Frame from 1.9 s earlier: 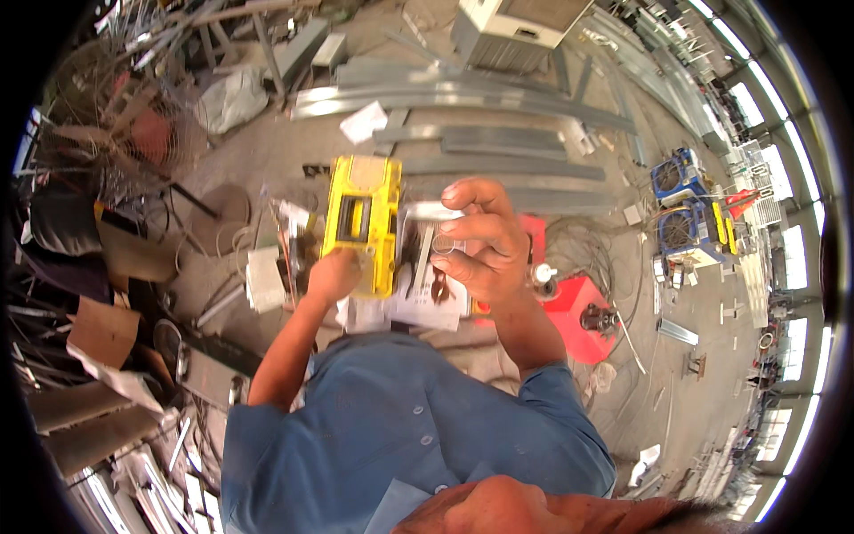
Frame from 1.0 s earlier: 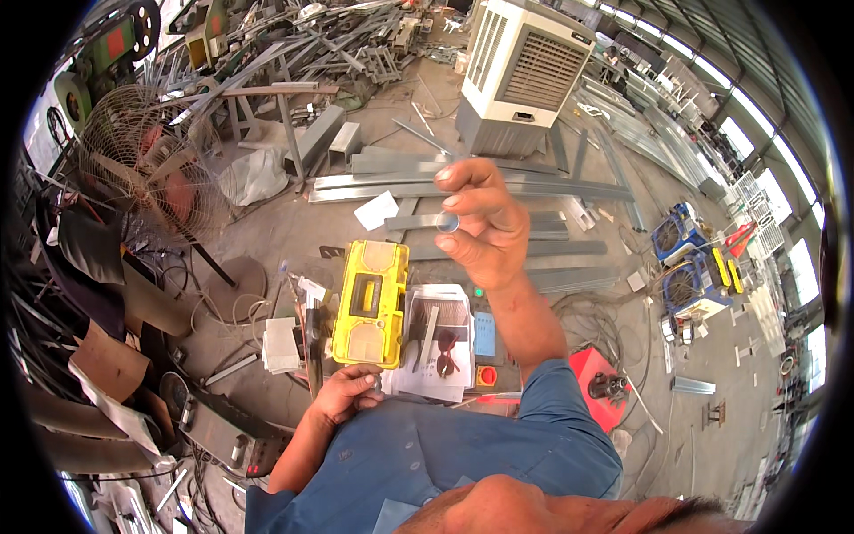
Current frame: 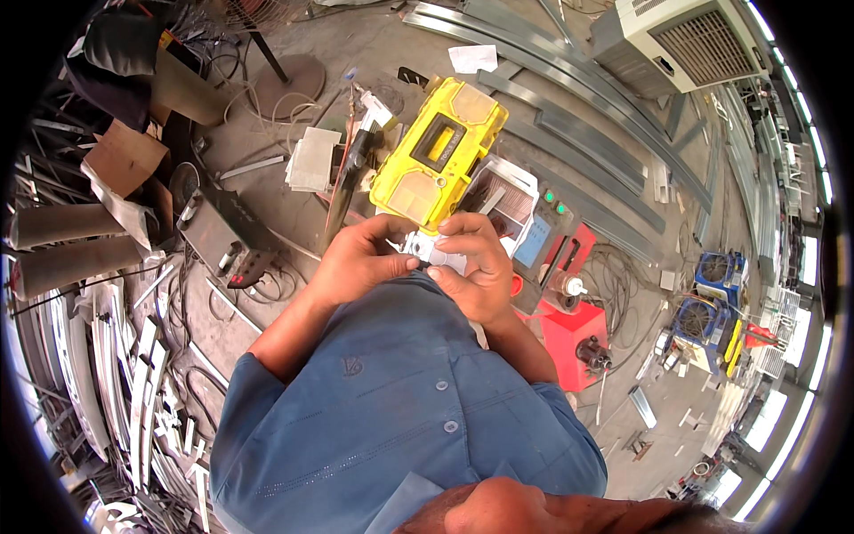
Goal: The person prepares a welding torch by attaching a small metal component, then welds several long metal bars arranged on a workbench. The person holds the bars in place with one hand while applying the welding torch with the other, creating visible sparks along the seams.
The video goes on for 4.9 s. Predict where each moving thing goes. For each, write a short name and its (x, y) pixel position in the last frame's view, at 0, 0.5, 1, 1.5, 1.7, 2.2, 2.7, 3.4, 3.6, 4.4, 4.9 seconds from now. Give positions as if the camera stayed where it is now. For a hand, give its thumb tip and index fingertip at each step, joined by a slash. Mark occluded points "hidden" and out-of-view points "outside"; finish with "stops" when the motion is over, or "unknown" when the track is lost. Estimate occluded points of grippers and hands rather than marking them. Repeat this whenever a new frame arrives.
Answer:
square metal lens holder: (415, 248) (419, 257) (418, 266) (419, 265) (419, 262) (420, 265) (399, 251) (391, 248) (388, 247) (398, 262) (392, 262)
small round clear lens: (435, 254) (428, 257) (427, 266) (424, 266) (421, 262) (423, 265) (402, 250) (393, 247) (390, 246) hidden hidden
small metal retaining ring: (442, 183) (442, 183) (442, 183) (442, 183) (442, 183) (442, 183) (442, 183) (445, 185) (429, 203) (390, 261) (387, 260)
left hand: (413, 263)/(414, 231) (414, 281)/(417, 242) (417, 292)/(415, 249) (419, 292)/(414, 252) (417, 288)/(415, 249) (418, 289)/(418, 252) (398, 277)/(389, 238) (391, 271)/(380, 234) (390, 272)/(379, 233) (397, 289)/(388, 245) (396, 290)/(385, 246)
right hand: (429, 272)/(441, 245) (426, 275)/(435, 250) (428, 279)/(431, 255) (426, 281)/(428, 253) (427, 282)/(431, 246) (427, 283)/(431, 246) (465, 191)/(467, 176) (442, 190)/(448, 178) (432, 215)/(434, 198) (404, 272)/(397, 248) (406, 270)/(394, 247)

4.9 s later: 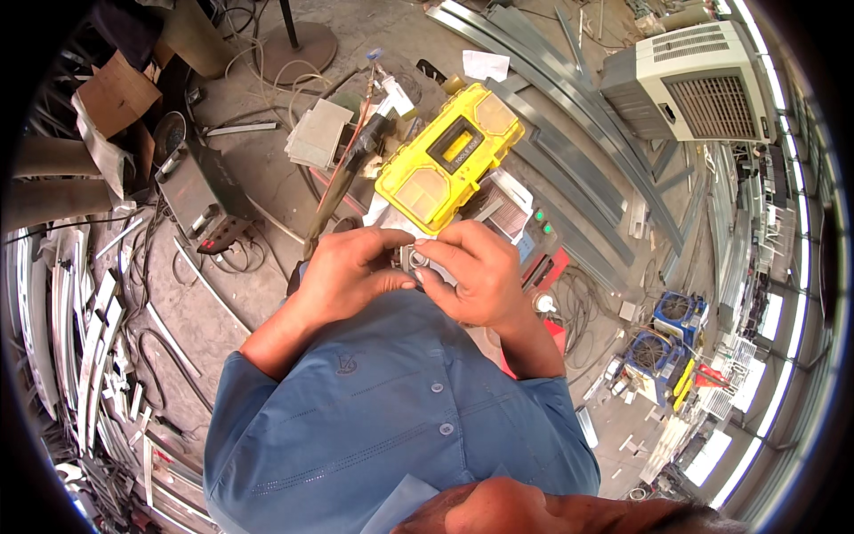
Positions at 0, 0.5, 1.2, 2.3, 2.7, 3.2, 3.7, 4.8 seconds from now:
silver handheld welding torch: (394, 97) (394, 97) (394, 97) (394, 97) (394, 97) (394, 99) (394, 106) (384, 242)
square metal lens holder: (414, 259) (419, 263) (421, 264) (421, 222) (437, 207) (468, 220) (463, 237) (429, 233)
small metal retaining ring: (419, 258) (422, 265) (430, 268) (429, 213) (447, 187) (478, 194) (475, 215) (438, 223)
left hand: (410, 288)/(406, 240) (415, 293)/(410, 242) (417, 295)/(413, 244) (417, 242)/(412, 214) (420, 234)/(427, 195) (386, 132)/(374, 101) (386, 138)/(377, 100) (355, 285)/(362, 224)
right hand: (428, 269)/(424, 245) (430, 272)/(430, 250) (435, 275)/(434, 255) (421, 240)/(407, 229) (437, 216)/(422, 206) (465, 230)/(454, 218) (459, 248)/(451, 236) (442, 244)/(438, 222)

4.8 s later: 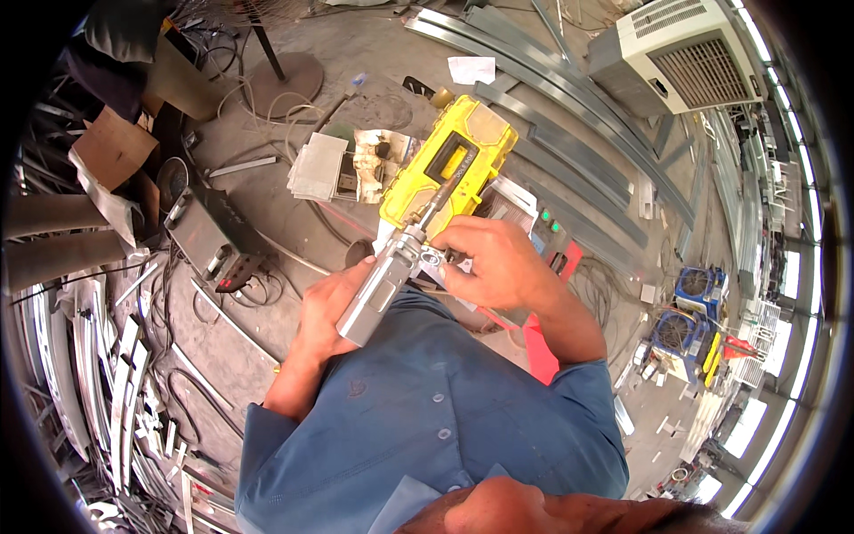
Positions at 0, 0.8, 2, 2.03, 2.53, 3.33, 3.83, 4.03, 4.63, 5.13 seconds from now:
silver handheld welding torch: (391, 274) (394, 287) (394, 294) (394, 294) (390, 297) (389, 327) (399, 315) (399, 311) (396, 293) (397, 278)
square metal lens holder: (432, 260) (425, 261) (424, 268) (424, 268) (418, 269) (431, 278) (439, 284) (431, 283) hidden hidden
left hand: (370, 315)/(369, 259) (388, 308)/(384, 265) (389, 314)/(385, 266) (389, 314)/(384, 267) (386, 316)/(382, 267) (389, 341)/(388, 293) (393, 338)/(391, 292) (390, 335)/(386, 290) (389, 322)/(378, 279) (390, 316)/(376, 275)
right hand: (446, 270)/(440, 248) (444, 269)/(435, 244) (438, 279)/(422, 254) (438, 280)/(421, 255) (437, 282)/(409, 252) (441, 311)/(417, 294) (451, 305)/(449, 268) (446, 301)/(450, 285) (423, 280)/(432, 265) (412, 268)/(417, 257)

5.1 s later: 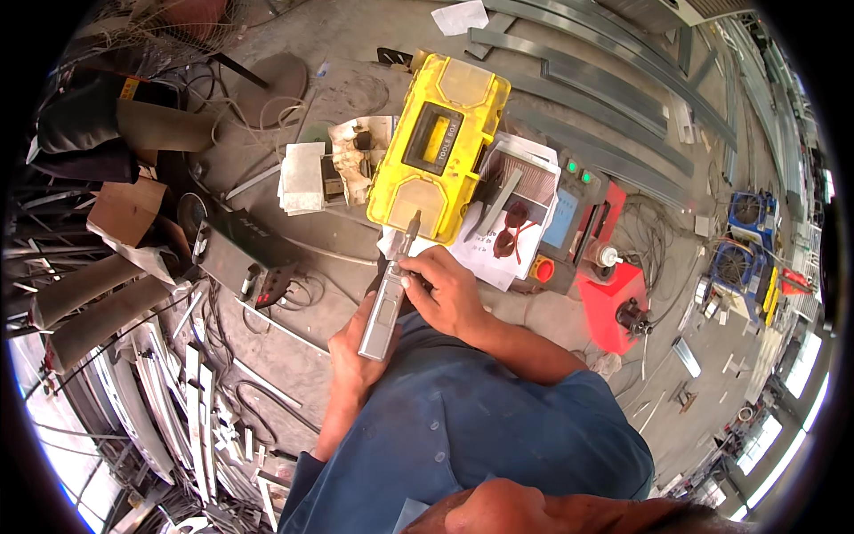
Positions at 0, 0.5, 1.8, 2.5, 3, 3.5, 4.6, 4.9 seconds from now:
silver handheld welding torch: (388, 296) (393, 296) (395, 300) (395, 302) (395, 304) (397, 303) (376, 316) (344, 317)
left hand: (397, 330)/(371, 293) (401, 329)/(375, 295) (404, 327)/(379, 293) (403, 324)/(380, 293) (405, 324)/(381, 293) (404, 325)/(381, 292) (389, 337)/(355, 314) (361, 335)/(323, 315)
right hand: (404, 281)/(407, 268) (407, 279)/(408, 266) (410, 277)/(418, 268) (397, 280)/(409, 267) (396, 275)/(412, 265) (395, 278)/(412, 266) (380, 295)/(378, 281) (337, 292)/(340, 282)

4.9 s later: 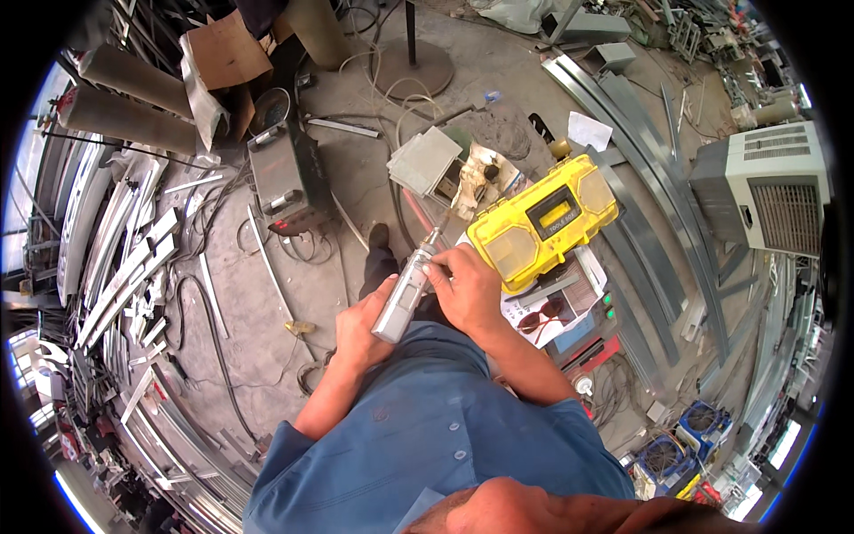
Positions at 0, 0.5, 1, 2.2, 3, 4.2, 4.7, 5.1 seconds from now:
silver handheld welding torch: (407, 291) (361, 189) (404, 129) (418, 137) (388, 197) (410, 112) (440, 132) (423, 125)
left hand: (406, 315)/(394, 277) (356, 214)/(350, 178) (396, 148)/(396, 129) (400, 151)/(411, 129) (377, 218)/(378, 184) (407, 124)/(405, 110) (419, 147)/(429, 129) (408, 137)/(416, 117)
right hand: (430, 268)/(438, 262) (387, 180)/(400, 166) (395, 209)/(414, 196) (395, 201)/(414, 195) (327, 248)/(334, 236) (465, 160)/(489, 147) (500, 173)/(519, 162) (501, 175)/(519, 164)

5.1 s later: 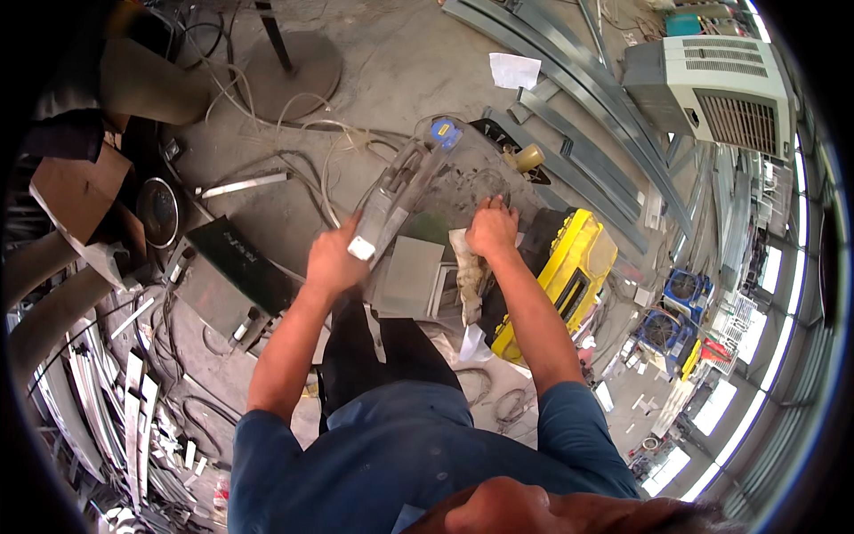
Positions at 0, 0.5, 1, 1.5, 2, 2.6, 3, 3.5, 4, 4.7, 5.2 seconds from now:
silver handheld welding torch: (375, 223) (357, 245) (361, 267) (392, 349) (387, 343) (387, 343) (383, 370) (389, 458) (329, 507) (347, 528) (341, 515)
left hand: (366, 251)/(359, 212) (353, 277)/(347, 242) (355, 293)/(348, 255) (392, 370)/(377, 339) (393, 366)/(376, 341) (392, 366)/(377, 342) (391, 387)/(362, 372) (399, 454)/(377, 445) (315, 525)/(293, 458) outside/(308, 468) (328, 518)/(297, 471)
right hand: (477, 226)/(490, 199) (479, 225)/(491, 199) (480, 224)/(493, 199) (474, 218)/(487, 196) (470, 219)/(484, 197) (470, 220)/(483, 197) (474, 214)/(485, 196) (435, 415)/(391, 389) (410, 489)/(403, 484) (438, 511)/(419, 500) (434, 500)/(423, 467)

